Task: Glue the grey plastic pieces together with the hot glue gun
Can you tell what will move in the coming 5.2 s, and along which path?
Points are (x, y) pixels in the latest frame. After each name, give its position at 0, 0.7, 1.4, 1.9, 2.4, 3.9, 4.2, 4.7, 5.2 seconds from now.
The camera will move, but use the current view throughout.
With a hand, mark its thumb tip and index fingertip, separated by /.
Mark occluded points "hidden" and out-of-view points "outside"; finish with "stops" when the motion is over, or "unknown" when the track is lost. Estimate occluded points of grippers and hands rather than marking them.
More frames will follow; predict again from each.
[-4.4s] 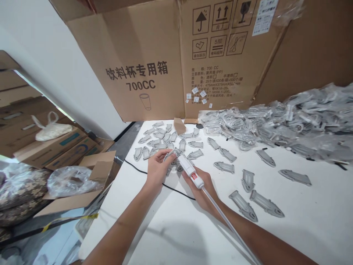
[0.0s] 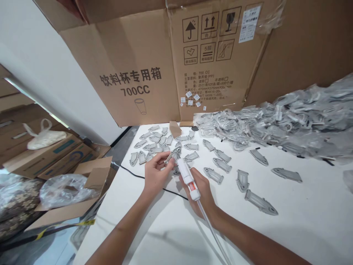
white hot glue gun: (187, 176) (188, 174) (188, 173) (189, 169) (201, 175) (186, 174) stops
grey fish-shaped plastic piece: (174, 154) (174, 154) (174, 153) (172, 155) (181, 170) (168, 158) stops
left hand: (175, 159)/(172, 154) (176, 159)/(173, 155) (175, 159)/(173, 154) (169, 158)/(173, 153) (190, 176)/(190, 171) (175, 158)/(169, 156) (174, 158)/(169, 157) stops
right hand: (184, 177)/(186, 184) (184, 179)/(188, 186) (184, 178)/(189, 186) (182, 172)/(189, 187) (191, 175)/(195, 186) (182, 180)/(187, 188) (182, 180)/(188, 190) (185, 184)/(191, 192) (183, 179)/(192, 190)

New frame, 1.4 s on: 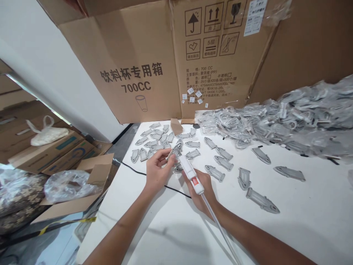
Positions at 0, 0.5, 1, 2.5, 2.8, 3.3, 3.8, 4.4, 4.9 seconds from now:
white hot glue gun: (189, 171) (190, 167) (202, 172) (187, 172) (186, 173) (186, 172) (188, 171) (192, 171) (197, 178)
grey fish-shaped plastic piece: (175, 151) (172, 153) (180, 168) (168, 156) (167, 157) (167, 158) (167, 158) (160, 152) hidden
left hand: (176, 156)/(174, 152) (170, 155)/(174, 151) (191, 173)/(191, 169) (175, 155)/(169, 154) (175, 155)/(169, 154) (175, 156)/(169, 155) (173, 156)/(169, 156) (166, 152)/(162, 150) unknown
right hand: (185, 175)/(190, 184) (182, 170)/(190, 185) (192, 172)/(196, 184) (183, 177)/(188, 185) (183, 178)/(188, 187) (185, 181)/(192, 190) (183, 177)/(193, 188) (186, 175)/(193, 185) unknown

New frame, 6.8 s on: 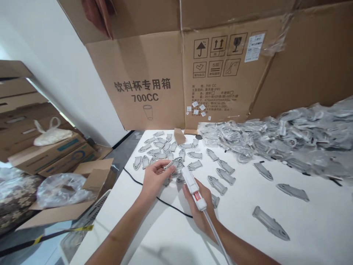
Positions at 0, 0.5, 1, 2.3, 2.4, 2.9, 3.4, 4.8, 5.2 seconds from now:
grey fish-shaped plastic piece: (174, 163) (175, 165) (175, 165) (175, 165) (173, 163) (165, 163) (166, 166) stops
left hand: (177, 166)/(174, 165) (178, 167)/(174, 166) (178, 167)/(174, 166) (174, 167)/(174, 165) (173, 165)/(172, 163) (175, 166)/(170, 158) (175, 165)/(168, 162) (176, 167)/(168, 166) (175, 166)/(168, 166)
right hand: (184, 186)/(188, 194) (183, 186)/(188, 196) (184, 187)/(189, 198) (184, 185)/(191, 200) (185, 185)/(190, 199) (186, 186)/(190, 196) (184, 188)/(191, 198) stops

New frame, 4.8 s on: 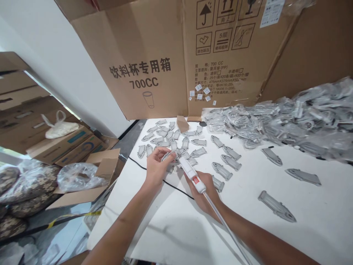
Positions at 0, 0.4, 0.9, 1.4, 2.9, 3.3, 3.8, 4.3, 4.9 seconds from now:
white hot glue gun: (190, 171) (190, 170) (191, 171) (190, 169) (210, 189) (213, 177) (197, 170) stops
grey fish-shaped plastic piece: (168, 155) (168, 155) (169, 156) (168, 154) (213, 156) stops
grey fish-shaped plastic piece: (277, 206) (277, 206) (277, 206) (277, 206) (279, 194) (196, 132) (181, 145) (183, 149) (183, 150)
left hand: (178, 153)/(170, 153) (177, 153)/(170, 152) (176, 154)/(173, 153) (174, 153)/(172, 151) (275, 196)/(280, 193) (201, 136)/(195, 137) (184, 150)/(180, 149) (186, 154)/(182, 153) (186, 153)/(182, 153)
right hand: (188, 176)/(195, 187) (186, 175)/(195, 186) (187, 174)/(193, 185) (187, 174)/(194, 184) (197, 183)/(208, 195) (205, 175)/(210, 185) (191, 172)/(195, 180) (192, 171)/(196, 181) (193, 172)/(197, 184)

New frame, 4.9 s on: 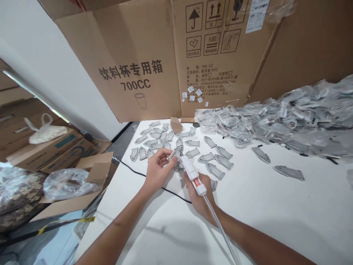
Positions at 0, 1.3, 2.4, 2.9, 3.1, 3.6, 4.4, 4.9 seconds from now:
grey fish-shaped plastic piece: (175, 152) (171, 148) (166, 154) stops
left hand: (179, 156)/(175, 156) (171, 153)/(171, 151) (174, 153)/(168, 151) (176, 154)/(169, 152) (176, 154)/(170, 152) (176, 153)/(170, 152) (175, 153)/(170, 151) (173, 155)/(173, 152)

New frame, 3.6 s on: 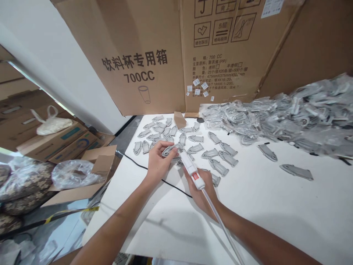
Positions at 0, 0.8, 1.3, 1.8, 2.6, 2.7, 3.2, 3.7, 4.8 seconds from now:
white hot glue gun: (190, 166) (191, 165) (191, 164) (200, 171) (229, 164) (228, 166) (214, 175) (210, 186) (194, 172)
grey fish-shaped plastic piece: (169, 149) (170, 148) (172, 149) (178, 142) hidden hidden hidden hidden hidden
grey fish-shaped plastic piece: (268, 152) (268, 152) (268, 152) (268, 152) (268, 152) (268, 147) hidden hidden (169, 144)
grey fish-shaped plastic piece: (297, 172) (297, 172) (297, 172) (297, 172) (297, 172) (297, 172) (300, 162) (268, 187) (259, 193)
left hand: (179, 147)/(174, 146) (179, 147)/(173, 145) (176, 149)/(176, 147) (186, 147)/(181, 138) (248, 139)/(250, 134) (262, 149)/(271, 145) (304, 166)/(300, 158) (267, 196)/(271, 190) (175, 147)/(176, 147)
right hand: (186, 170)/(194, 183) (185, 169)/(193, 182) (185, 167)/(195, 179) (191, 169)/(198, 180) (210, 158)/(219, 162) (210, 163)/(225, 165) (200, 167)/(212, 173) (198, 184)/(207, 187) (187, 170)/(189, 179)

